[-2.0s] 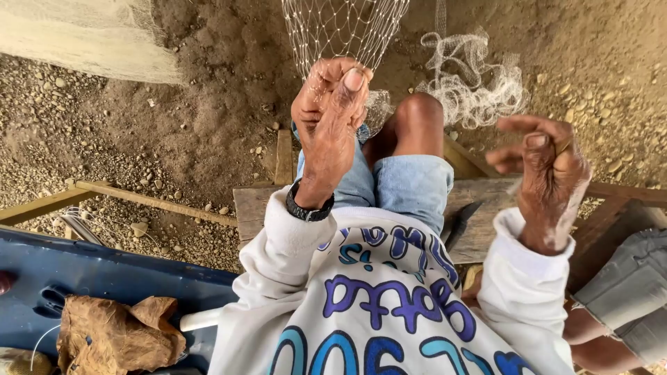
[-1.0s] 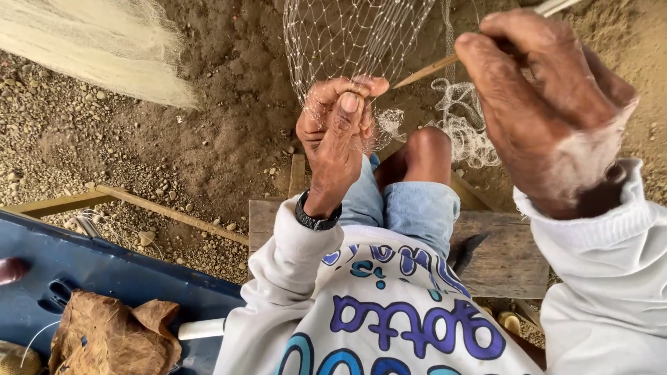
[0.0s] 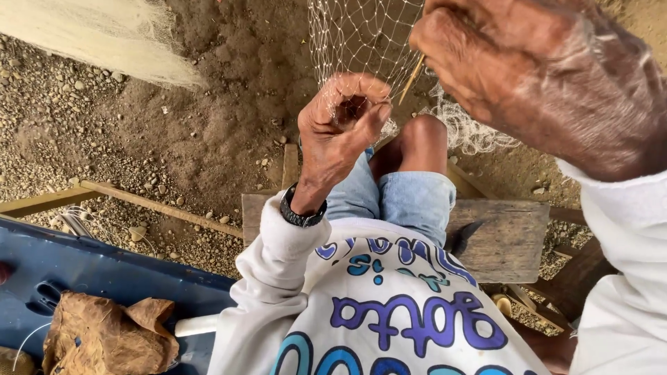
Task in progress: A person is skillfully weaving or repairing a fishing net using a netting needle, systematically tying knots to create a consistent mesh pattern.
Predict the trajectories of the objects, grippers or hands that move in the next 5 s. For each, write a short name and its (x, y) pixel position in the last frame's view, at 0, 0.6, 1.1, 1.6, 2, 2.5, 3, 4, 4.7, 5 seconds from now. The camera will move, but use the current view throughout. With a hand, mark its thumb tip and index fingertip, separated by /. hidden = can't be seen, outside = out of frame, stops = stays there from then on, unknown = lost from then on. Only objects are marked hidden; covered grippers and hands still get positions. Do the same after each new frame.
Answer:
wooden netting needle: (419, 65) (370, 203) (389, 246) (469, 227) (446, 233) (395, 212) (391, 209) (396, 202) (443, 112) (440, 111)
white mesh fishing net: (363, 44) (351, 43) (364, 50) (374, 64) (383, 73) (394, 81) (394, 82) (390, 76) (388, 69) (388, 69)
left hand: (388, 109)/(383, 90) (371, 111)/(362, 90) (376, 112)/(370, 88) (382, 116)/(388, 104) (398, 133)/(399, 121) (405, 145)/(409, 134) (407, 147)/(409, 127) (408, 125)/(402, 125) (402, 116)/(400, 119) (401, 114)/(401, 118)
right hand: (454, 15)/(450, 44) (373, 238)/(356, 225) (384, 277)/(368, 262) (490, 224)/(463, 224) (467, 226)/(444, 225) (404, 210)/(386, 212) (403, 199)/(387, 203) (407, 194)/(390, 192) (441, 94)/(438, 92) (441, 94)/(434, 92)

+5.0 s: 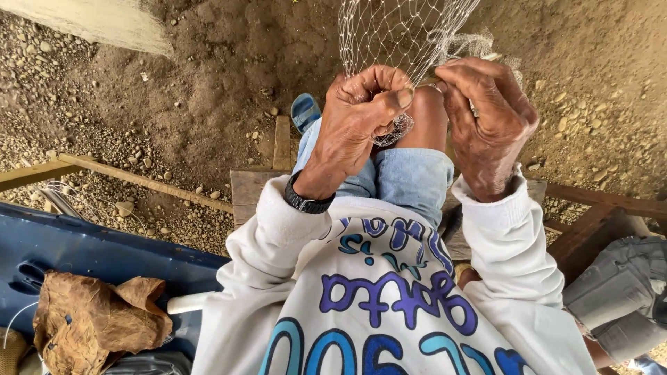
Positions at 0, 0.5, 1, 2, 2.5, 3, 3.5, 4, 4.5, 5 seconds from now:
wooden netting needle: (450, 89) (438, 57) (462, 161) (461, 105) (447, 149) (383, 249) (374, 262) (373, 252) (442, 224) (431, 238)
white mesh fishing net: (394, 37) (397, 34) (399, 37) (397, 43) (406, 38) (413, 44) (419, 64) (414, 65) (404, 59) (410, 64)
left hand: (408, 93)/(406, 98) (410, 94)/(415, 89) (416, 103)/(410, 102) (408, 106)/(404, 107) (414, 99)/(419, 104) (412, 110)/(422, 115) (437, 129)/(430, 134) (424, 145)/(431, 139) (416, 126)/(429, 118) (426, 136)/(430, 119)
right hand: (452, 68)/(445, 66) (416, 78)/(417, 79) (417, 206)/(416, 210) (441, 153)/(433, 154) (403, 204)/(410, 196) (365, 317)/(359, 292) (377, 259)/(356, 249) (379, 254)/(358, 243) (457, 213)/(444, 205) (428, 244)/(412, 221)

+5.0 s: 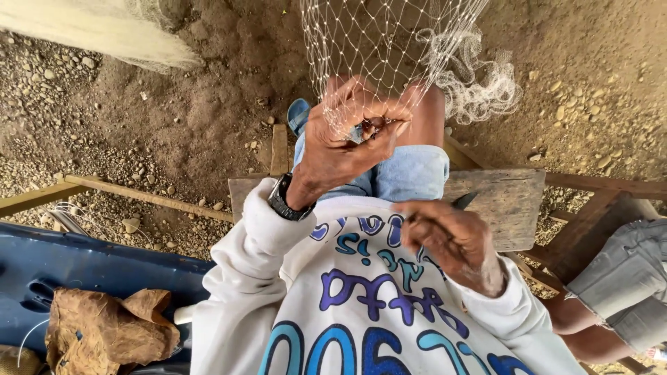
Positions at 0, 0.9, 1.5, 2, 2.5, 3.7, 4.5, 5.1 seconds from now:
wooden netting needle: (419, 224) (455, 71) (421, 60) (457, 196) (442, 166) (426, 102) (516, 108) (405, 121)
white mesh fishing net: (377, 52) (371, 21) (383, 23) (387, 21) (355, 12) outside (356, 16) (362, 18)
left hand: (400, 121)/(401, 103) (395, 97)/(388, 96) (403, 96)/(399, 93) (400, 94)/(405, 91) (375, 80)/(382, 65) (350, 33)/(363, 37) (358, 67)/(364, 82) (374, 73)/(390, 70)
right hand: (416, 230)/(399, 210) (475, 46)/(471, 54) (476, 99)/(420, 68) (526, 234)/(513, 198) (494, 179)/(437, 157) (385, 104)/(397, 91) (534, 96)/(534, 83) (411, 121)/(418, 123)

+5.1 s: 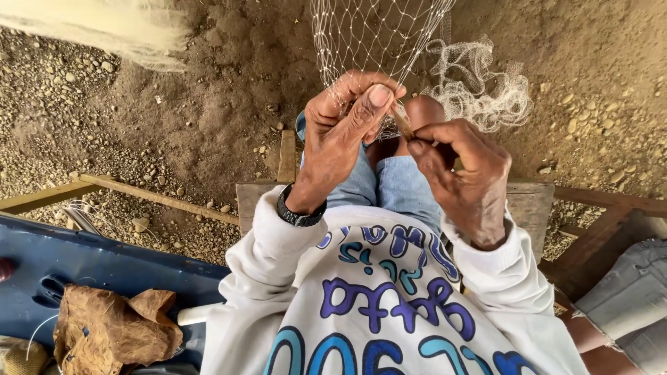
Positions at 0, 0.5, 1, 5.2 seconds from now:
wooden netting needle: (412, 138) (421, 105) hidden (383, 241)
white mesh fishing net: (371, 42) (391, 50) (395, 50) (408, 60)
left hand: (381, 94)/(397, 91) (400, 120)/(404, 103) (403, 118)/(405, 109) (414, 130)/(412, 124)
right hand: (417, 138)/(424, 140) (454, 101)/(456, 93) unknown

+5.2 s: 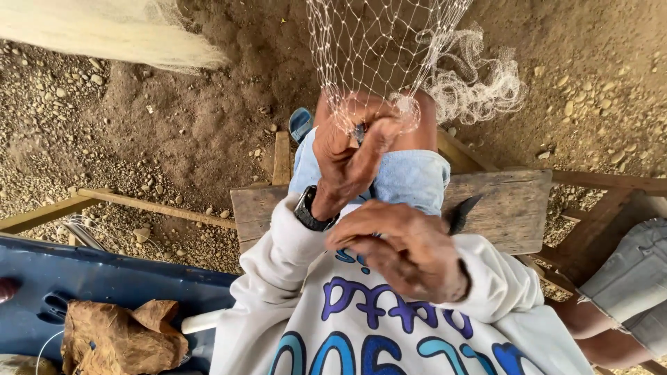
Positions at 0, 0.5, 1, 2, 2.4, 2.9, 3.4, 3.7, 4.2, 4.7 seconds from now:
wooden netting needle: (360, 242) (418, 114) (407, 126) (574, 123) (431, 161) (420, 148) (445, 131) (503, 114) (527, 58) outside
white mesh fishing net: (377, 54) (364, 49) (374, 44) (364, 34) (367, 72) (356, 78) (353, 80) (323, 82) (181, 20) outside
left hand: (389, 125)/(388, 119) (370, 103)/(380, 112) (388, 104)/(394, 104) (392, 98)/(393, 83) (370, 36)/(368, 38) (296, 119)/(357, 38) (338, 44)/(334, 56) (290, 29)/(304, 43) (230, 41)/(237, 12) (254, 57)/(273, 42)
right hand: (366, 234)/(361, 218) (415, 114)/(413, 106) (406, 154)/(455, 155) outside/(622, 87) (430, 156)/(421, 134) (417, 148)/(411, 126) (450, 125)/(445, 106) (549, 101)/(540, 92) (530, 31)/(543, 19) outside

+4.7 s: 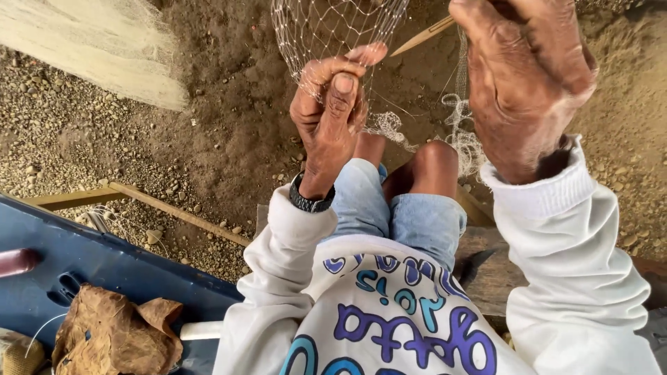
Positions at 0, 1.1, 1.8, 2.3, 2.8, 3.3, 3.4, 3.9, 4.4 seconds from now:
wooden netting needle: (443, 25) hidden (461, 256) (450, 258) (384, 276) (309, 301) (293, 297) (570, 110) (466, 127)
white mesh fishing net: (336, 29) (365, 54) (405, 88) (409, 95) (411, 100) (409, 95) (408, 93) (413, 75) (413, 73)
left hand: (346, 83)/(360, 76) (362, 103)/(375, 100) (399, 121)/(408, 123) (418, 139)/(424, 130) (424, 148)/(425, 137) (430, 149)/(428, 147) (428, 145)/(425, 143) (428, 129)/(427, 122) (427, 127)/(427, 123)
right hand: outside (664, 237)/(634, 232) (464, 260)/(457, 243) (453, 268)/(442, 248) (398, 288)/(375, 267) (319, 307)/(300, 295) (310, 304)/(285, 292) (565, 80)/(547, 74) (469, 122)/(473, 119)

